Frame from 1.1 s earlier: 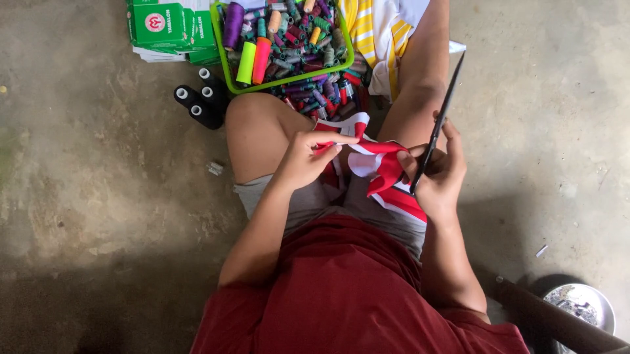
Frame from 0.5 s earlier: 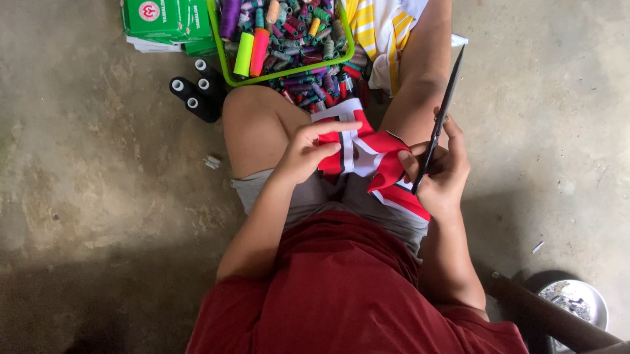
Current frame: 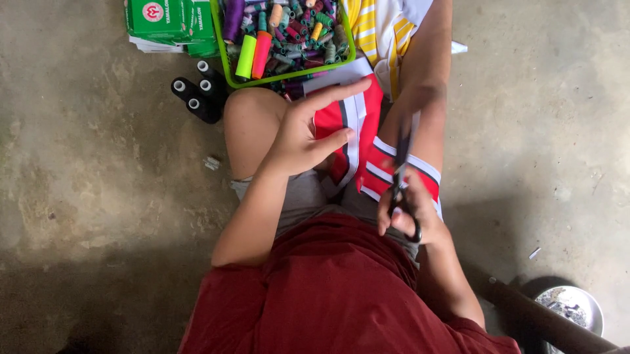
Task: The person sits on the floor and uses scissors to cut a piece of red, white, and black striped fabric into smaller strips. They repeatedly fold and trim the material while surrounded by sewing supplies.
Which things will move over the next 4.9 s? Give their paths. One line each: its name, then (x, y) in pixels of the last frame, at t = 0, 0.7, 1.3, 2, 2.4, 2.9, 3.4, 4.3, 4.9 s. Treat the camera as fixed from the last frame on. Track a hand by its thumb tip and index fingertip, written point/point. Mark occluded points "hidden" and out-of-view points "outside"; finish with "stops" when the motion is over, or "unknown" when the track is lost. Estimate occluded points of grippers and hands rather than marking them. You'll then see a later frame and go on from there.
black scissors: (400, 179) (365, 183) (362, 186) (359, 192) (358, 192) (357, 195) (356, 191) stops
red, white and black striped fabric: (362, 143) (372, 151) (368, 152) (365, 153) (365, 153) (368, 159) (366, 157) (369, 162) (372, 164)
left hand: (364, 132)/(372, 86) (358, 152)/(371, 85) (355, 163)/(365, 93) (350, 168)/(360, 99) (349, 169)/(359, 100) (352, 147)/(360, 105) (343, 153)/(351, 109) (349, 152)/(360, 106) (346, 155)/(356, 109)
right hand: (392, 220)/(386, 164) (356, 230)/(352, 176) (347, 231)/(349, 180) (342, 227)/(349, 179) (339, 224)/(348, 179) (342, 241)/(344, 184) (344, 244)/(339, 178) (341, 233)/(341, 177) (338, 231)/(338, 180)

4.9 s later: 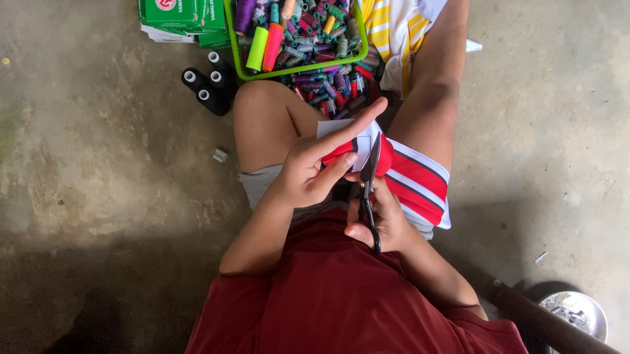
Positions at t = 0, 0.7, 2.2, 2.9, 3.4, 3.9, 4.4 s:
black scissors: (365, 190) (368, 189) (369, 188) (370, 172) (349, 172) (328, 172) (410, 172)
red, white and black striped fabric: (388, 164) (390, 166) (391, 169) (361, 156) (307, 164) (288, 153) (318, 145)
left hand: (361, 154)/(374, 107) (359, 156)/(374, 109) (365, 153)/(357, 91) (330, 132)/(347, 100) (290, 143)/(312, 122) (272, 153)/(288, 134) (304, 144)/(298, 138)
right hand: (346, 231)/(348, 178) (346, 228)/(349, 180) (345, 229)/(350, 178) (359, 184)/(360, 155) (301, 177)/(298, 164) (349, 194)/(328, 161) (421, 197)/(418, 179)

